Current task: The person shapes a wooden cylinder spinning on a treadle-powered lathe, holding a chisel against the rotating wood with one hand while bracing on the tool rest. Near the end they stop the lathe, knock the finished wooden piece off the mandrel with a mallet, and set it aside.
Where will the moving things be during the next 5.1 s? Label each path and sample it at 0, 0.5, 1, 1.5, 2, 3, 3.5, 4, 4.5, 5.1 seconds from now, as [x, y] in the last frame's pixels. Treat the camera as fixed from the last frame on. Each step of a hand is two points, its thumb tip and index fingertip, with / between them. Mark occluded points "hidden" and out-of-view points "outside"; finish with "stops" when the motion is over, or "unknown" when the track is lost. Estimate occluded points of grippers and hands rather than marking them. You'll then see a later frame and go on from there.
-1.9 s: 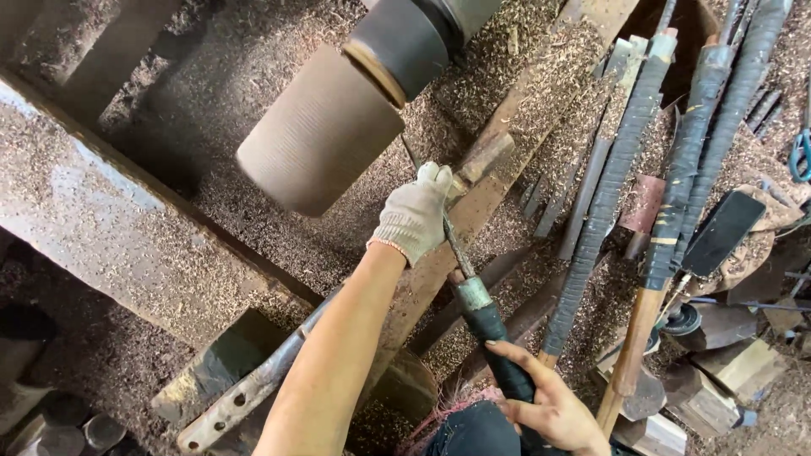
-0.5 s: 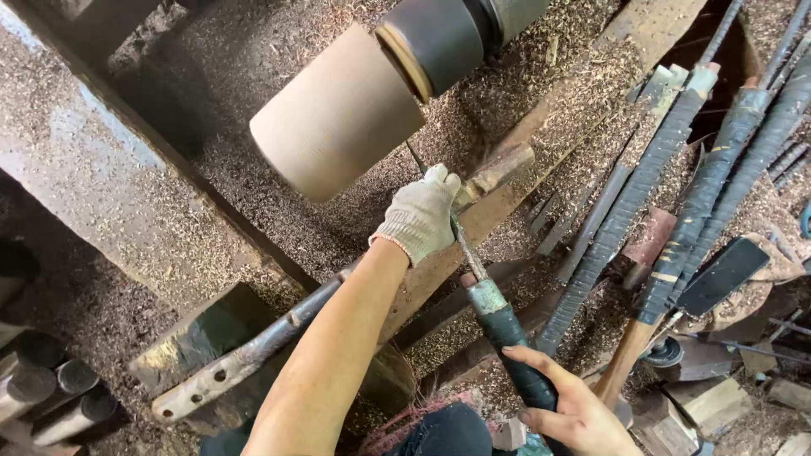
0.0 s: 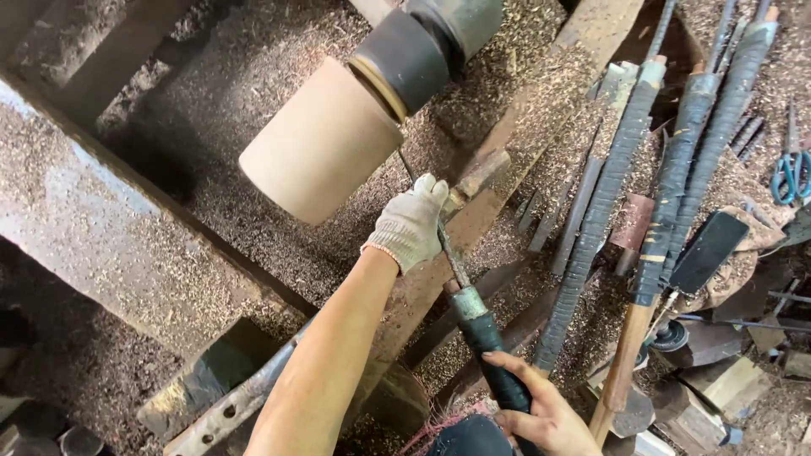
chisel with dark taped grip and long wooden handle: [480, 332] [474, 331] [475, 328] [485, 338] [523, 356] [683, 241] [604, 245] stops
chisel with grey taped grip and orange wooden tip: [720, 133] [720, 133] [720, 133] [720, 133] [720, 133] [720, 133] [661, 201] [774, 311] [619, 418] [474, 417]
tool rest bar on a wooden block: [286, 352] [286, 352] [286, 352] [286, 352] [286, 352] [343, 293] [340, 300] [337, 315] [311, 337] [243, 312]
left hand: [428, 232]/[439, 199] [445, 199]/[439, 204] [424, 230]/[435, 195] [431, 236]/[443, 174] [338, 188]/[257, 104] [346, 301]/[312, 268] [342, 311]/[310, 295] [342, 320]/[311, 303] [297, 359]/[304, 319] [205, 336]/[212, 317]
right hand: [500, 421]/[487, 356] [486, 422]/[477, 356] [494, 419]/[479, 352] [507, 422]/[502, 354] [540, 425]/[551, 370] [672, 281]/[719, 217] [624, 324]/[624, 325] outside/[774, 403] outside outside/[494, 441]

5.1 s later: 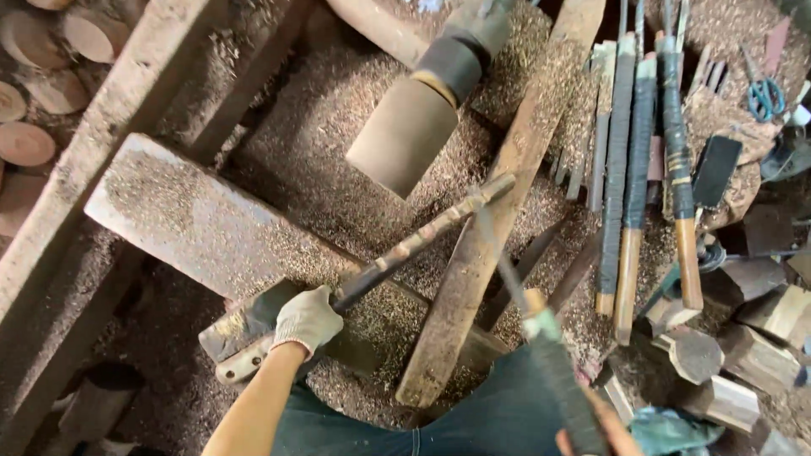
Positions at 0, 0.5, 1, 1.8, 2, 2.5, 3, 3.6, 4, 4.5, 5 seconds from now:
chisel with grey taped grip and orange wooden tip: [560, 374] [522, 391] [487, 355] [473, 355] [472, 352] [474, 346] [482, 345] [485, 346] stops
tool rest bar on a wooden block: [357, 286] [345, 280] [343, 270] stops
left hand: [329, 314]/[328, 302] [319, 315]/[317, 306] [404, 241]/[434, 215] [410, 249]/[417, 235] [409, 249]/[416, 234] [419, 241]/[411, 231] [419, 249]/[421, 234] [422, 249]/[424, 230] [424, 246]/[424, 233] [424, 249]/[425, 227] [422, 244]/[421, 224]
right hand: [595, 411]/[587, 387] [553, 452]/[553, 404] [507, 435]/[506, 369] [481, 445]/[495, 374] [480, 443]/[492, 372] [489, 441]/[494, 372] [500, 442]/[503, 368] [503, 439]/[505, 366] [506, 436]/[507, 366] [510, 432]/[508, 369] [513, 432]/[510, 369]

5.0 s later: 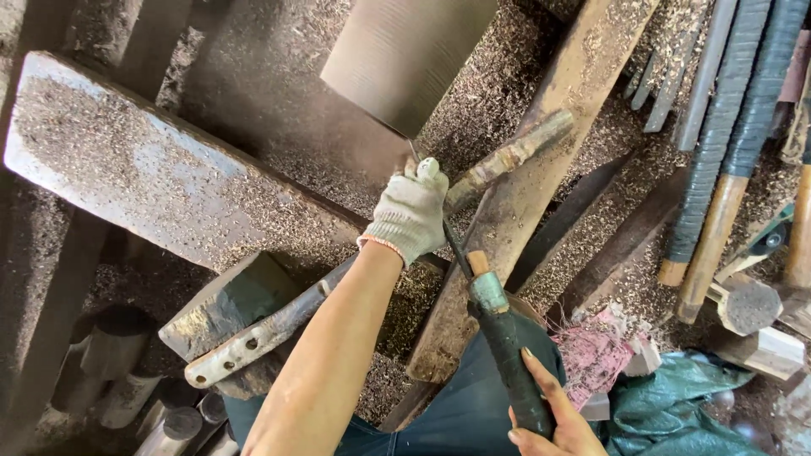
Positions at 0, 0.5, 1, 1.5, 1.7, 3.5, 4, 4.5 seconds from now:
chisel with grey taped grip and orange wooden tip: [503, 338] [498, 334] [493, 333] [492, 335] [493, 335] [494, 330] [493, 325] [493, 319]
left hand: [433, 206]/[435, 178] [430, 200]/[423, 168] [419, 218]/[418, 199] [411, 228]/[411, 206] [411, 227]/[409, 209] [413, 231]/[406, 210] [421, 237]/[411, 207] [415, 227]/[410, 200]
right hand: [514, 435]/[524, 360] [508, 430]/[516, 354] [503, 434]/[513, 350] [499, 427]/[509, 351] [503, 427]/[513, 355] unknown

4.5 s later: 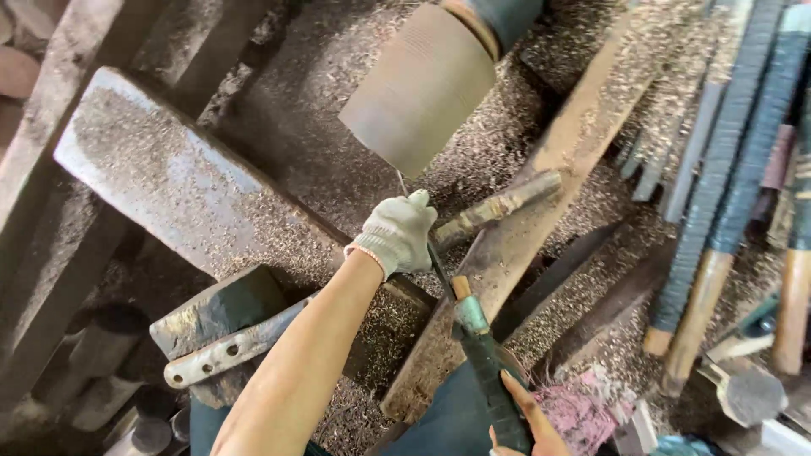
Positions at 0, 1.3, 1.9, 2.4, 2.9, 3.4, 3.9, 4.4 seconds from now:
chisel with grey taped grip and orange wooden tip: [485, 358] [484, 359] [481, 356] [484, 352] [489, 351] [489, 351] [485, 342] [489, 343]

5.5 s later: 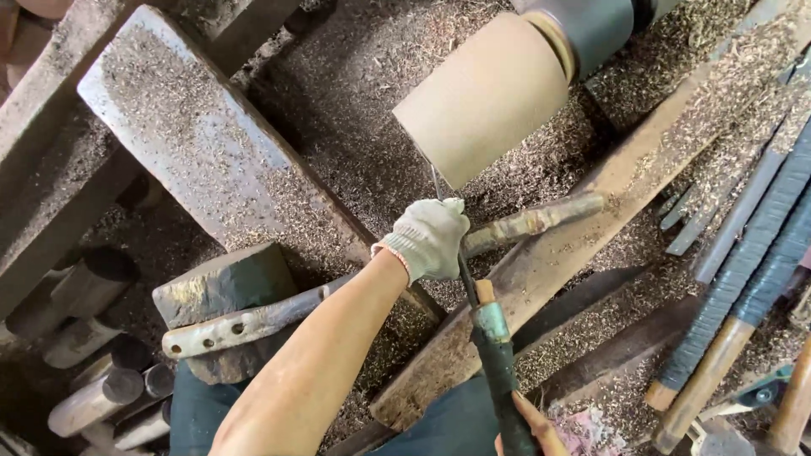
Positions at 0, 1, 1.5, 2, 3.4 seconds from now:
chisel with grey taped grip and orange wooden tip: [499, 365] [502, 358] [501, 355] [514, 349] [511, 347]

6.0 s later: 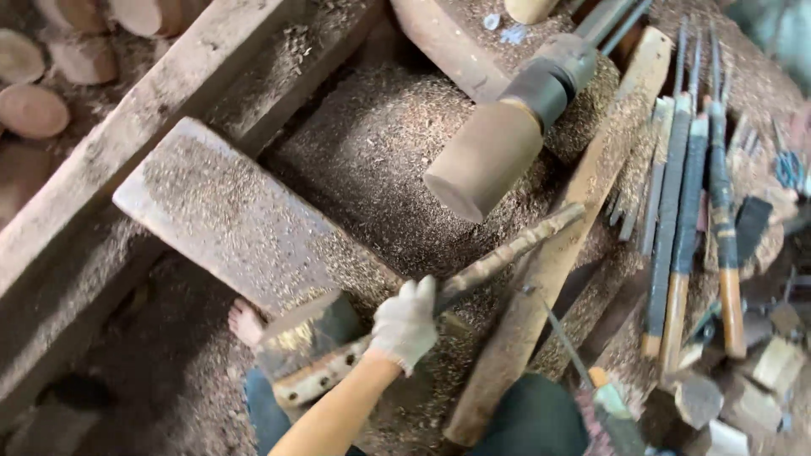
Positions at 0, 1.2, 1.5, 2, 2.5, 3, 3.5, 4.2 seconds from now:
chisel with grey taped grip and orange wooden tip: [626, 434] outside outside outside outside [403, 434] [388, 434] [398, 432]
tool rest bar on a wooden block: [441, 296] [378, 292] [374, 296] [376, 302] [512, 329] stops
left hand: [422, 316]/[425, 287] [322, 297]/[345, 280] [315, 301]/[347, 277] [317, 304]/[327, 286] [444, 307]/[484, 303] [438, 319]/[446, 305] [426, 324]/[446, 303] [420, 323]/[442, 302]
right hand: outside/[711, 422] outside outside outside outside outside outside outside

